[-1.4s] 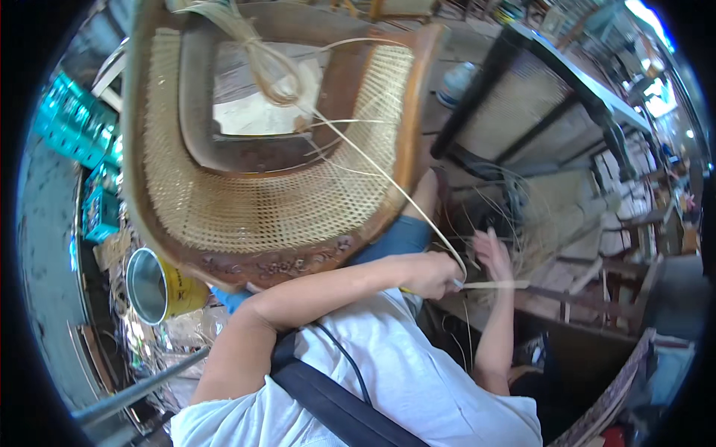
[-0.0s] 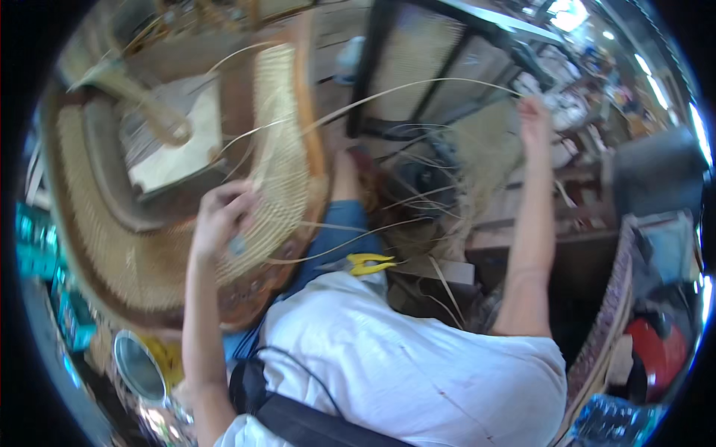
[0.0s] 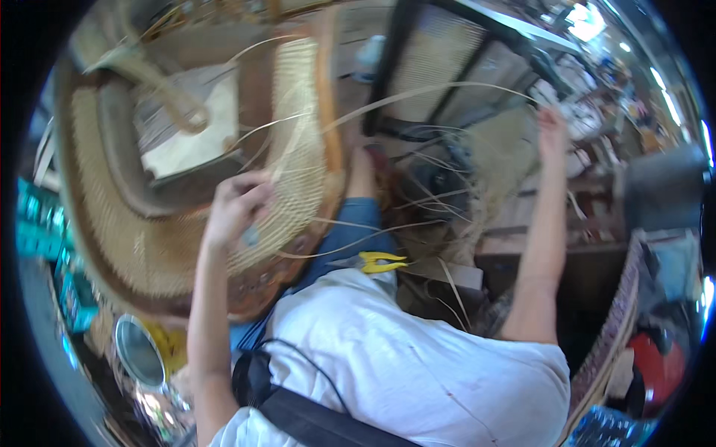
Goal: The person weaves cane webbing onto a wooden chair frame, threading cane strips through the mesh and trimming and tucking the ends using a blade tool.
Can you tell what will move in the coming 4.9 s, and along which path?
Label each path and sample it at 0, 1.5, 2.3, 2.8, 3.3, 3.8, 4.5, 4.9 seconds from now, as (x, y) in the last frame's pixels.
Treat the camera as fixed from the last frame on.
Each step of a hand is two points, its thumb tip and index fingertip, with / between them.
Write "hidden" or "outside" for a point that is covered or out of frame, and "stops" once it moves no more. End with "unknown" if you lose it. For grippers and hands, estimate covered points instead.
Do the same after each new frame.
long thin cane strip: (397, 97) (328, 198) (296, 85) (313, 80) (210, 100) (338, 172) (372, 231) (365, 220)
small metal blade tool: (249, 234) hidden (165, 182) (149, 182) (209, 177) (296, 233) (338, 244) (334, 240)
right hand: (552, 111)/(551, 108) (552, 108)/(547, 103) (533, 112)/(537, 122) (595, 139)/(598, 145) (499, 129)/(496, 114) (380, 158)/(374, 159) (533, 297)/(535, 303) (535, 291)/(539, 297)

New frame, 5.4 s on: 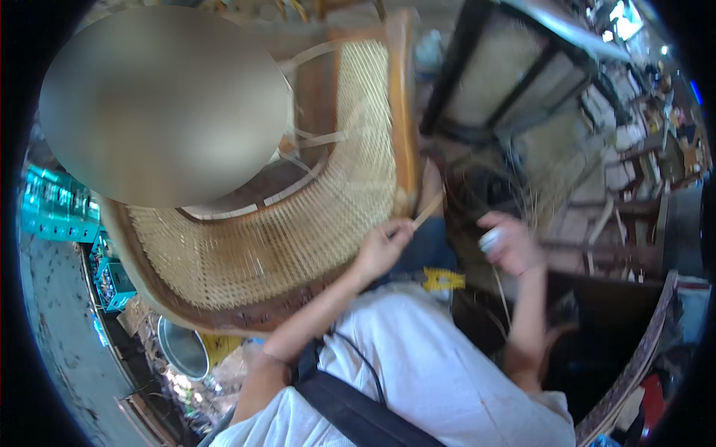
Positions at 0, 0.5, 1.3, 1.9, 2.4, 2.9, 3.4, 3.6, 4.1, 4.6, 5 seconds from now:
long thin cane strip: (426, 213) (433, 207) (447, 228) (467, 182) (442, 199) (488, 155) (441, 161) (418, 151) (448, 174) (453, 190) (480, 225)
small metal blade tool: (392, 235) (388, 228) (364, 267) (395, 221) (312, 271) (397, 202) (243, 221) (283, 218) (370, 212) (406, 224) (429, 232)
small white wax lump: (490, 239) (414, 225) (497, 178) (445, 191) (531, 143) (453, 166) (547, 134) (545, 145) (496, 146) (505, 168) (524, 209)
left hand: (410, 233)/(413, 230) (397, 232)/(401, 227) (387, 277)/(391, 277) (403, 212)/(396, 193) (338, 269)/(348, 254) (410, 196)/(408, 176) (269, 219)/(275, 214) (227, 188)/(227, 175) (388, 204)/(390, 203) (338, 186)/(339, 167) (442, 229)/(438, 232)
right hand: (503, 234)/(495, 222) (412, 223)/(408, 216) (491, 174)/(502, 173) (446, 187)/(451, 183) (522, 135)/(533, 137) (445, 161)/(458, 159) (536, 125)/(548, 131) (534, 139)/(545, 144) (488, 137)/(503, 142) (496, 162)/(506, 163) (522, 200)/(532, 205)

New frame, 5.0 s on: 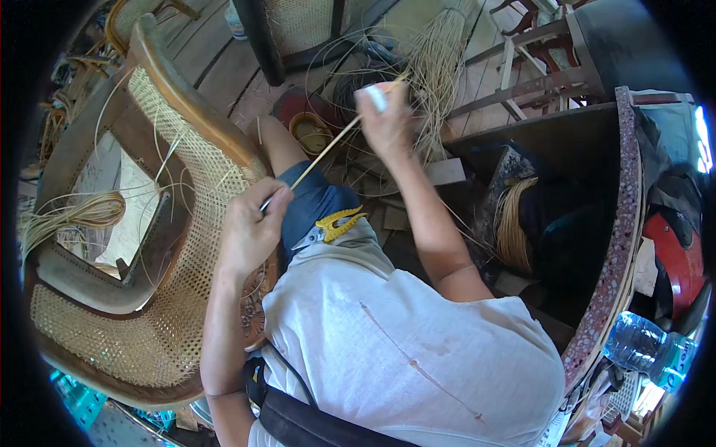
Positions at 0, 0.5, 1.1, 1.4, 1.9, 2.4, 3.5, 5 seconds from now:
long thin cane strip: (324, 153) (222, 170) (226, 215) (158, 247) (138, 249) (132, 236) (137, 249) (172, 362)
small metal blade tool: (266, 205) (209, 252) (191, 263) (133, 314) (120, 338) (116, 355) (121, 400) hidden
left hand: (276, 193)/(278, 195) (226, 238)/(233, 237) (206, 249)/(210, 241) (150, 295)/(156, 296) (131, 319)/(137, 320) (124, 331)/(129, 332) (127, 380)/(132, 382) outside
right hand: (366, 92)/(384, 88) (524, 191)/(528, 196) (255, 179)/(251, 173) (163, 165)/(160, 169) (167, 115)/(161, 119) (209, 42)/(202, 47) outside (188, 244)/(188, 253)

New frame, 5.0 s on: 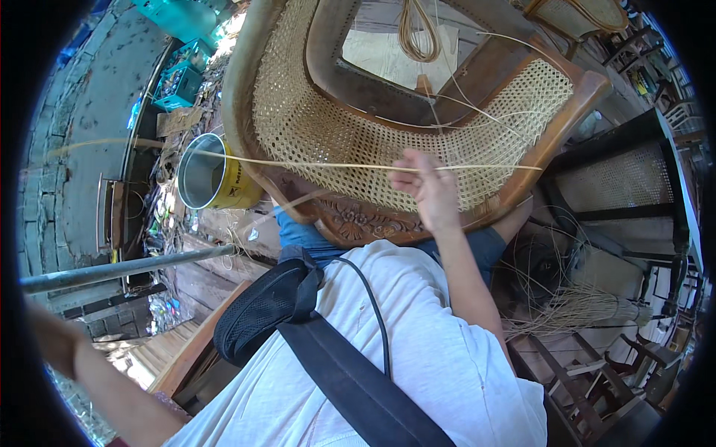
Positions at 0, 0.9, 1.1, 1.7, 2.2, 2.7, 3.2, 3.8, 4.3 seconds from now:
long thin cane strip: (324, 165) (363, 95) (361, 95) (364, 91) (383, 116) (458, 184) (467, 200) (494, 224) (481, 202)
small metal blade tool: hidden (354, 147) (354, 146) (363, 143) (387, 152) (429, 170) (433, 182) (470, 202) (464, 201)
yellow-handled snips: (455, 280) (455, 280) (455, 280) (455, 280) (455, 280) (455, 280) (441, 274) (499, 261) (444, 283)
left hand: (120, 114)/(136, 70) (360, 102)/(360, 107) (357, 103)/(357, 107) (359, 99)/(362, 104) (343, 128)/(340, 131) (447, 181)/(449, 183) (445, 201)/(450, 203) (488, 220)/(485, 222) (470, 204)/(468, 205)
right hand: (424, 155)/(406, 152) (369, 78)/(371, 82) (369, 78)/(370, 82) (369, 74)/(368, 79) (418, 108)/(417, 105) (475, 184)/(472, 180) (443, 289)/(444, 265) (481, 271)/(489, 254) (445, 295)/(453, 278)

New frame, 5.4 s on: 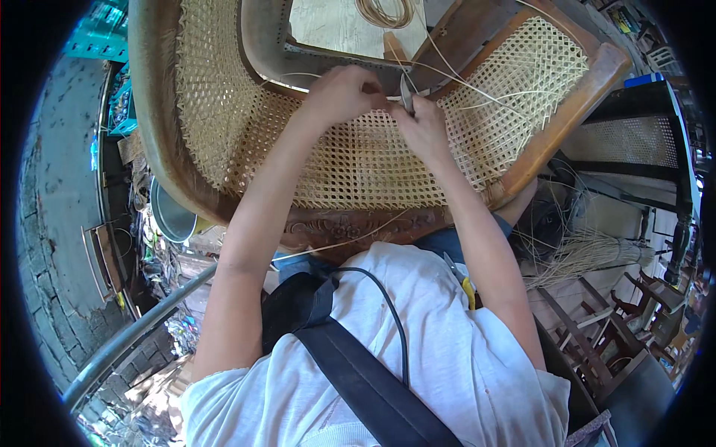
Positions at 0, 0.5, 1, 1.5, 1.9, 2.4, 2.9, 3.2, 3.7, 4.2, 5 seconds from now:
long thin cane strip: (389, 98) (372, 110) (374, 110) (379, 113) (377, 116) (375, 115) (376, 117) (372, 116) (374, 112) (375, 115) (377, 102)
small metal blade tool: (406, 94) (386, 125) (385, 117) (387, 102) (389, 121) (383, 101) (383, 101) (393, 127) (383, 101) (384, 101) (407, 123)
left hand: (386, 99)/(383, 95) (367, 99)/(364, 99) (370, 100)/(370, 101) (375, 113)/(376, 112) (372, 106)/(372, 103) (376, 112)/(372, 102) (372, 111)/(374, 107) (371, 110)/(369, 108) (370, 106)/(367, 103) (372, 111)/(370, 104) (378, 112)/(373, 106)
right hand: (391, 108)/(400, 112) (391, 130)/(395, 125) (384, 125)/(392, 120) (389, 123)/(396, 125) (395, 128)/(397, 126) (390, 124)/(392, 121) (385, 124)/(392, 123) (397, 133)/(404, 132) (393, 123)/(395, 122) (390, 124)/(394, 124) (408, 139)/(412, 136)

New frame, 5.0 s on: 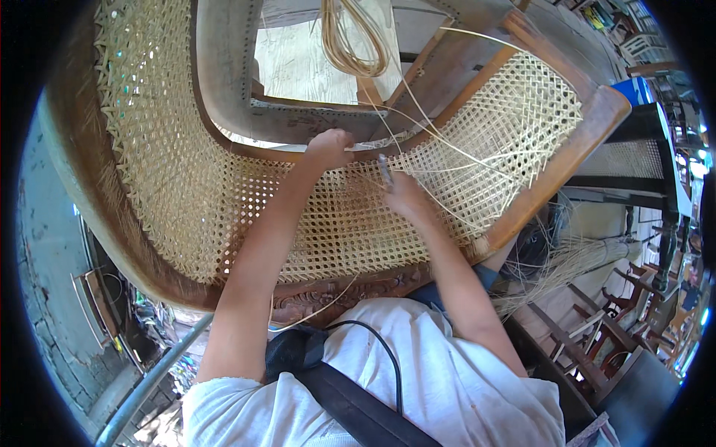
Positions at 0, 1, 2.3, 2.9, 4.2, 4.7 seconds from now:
long thin cane strip: (354, 149) (360, 165) (386, 187) (364, 167) (385, 188) (382, 168)
small metal blade tool: (386, 171) (370, 181) (418, 185) (379, 184) (404, 187) (393, 182)
left hand: (356, 161)/(350, 153) (354, 156)/(353, 157) (362, 174)/(366, 168) (363, 159)/(358, 161) (362, 178)/(363, 173) (376, 166)/(374, 167)
right hand: (388, 189)/(392, 184) (378, 185)/(382, 181) (413, 201)/(411, 194) (387, 191)/(391, 182) (404, 203)/(407, 195) (398, 192)/(405, 189)

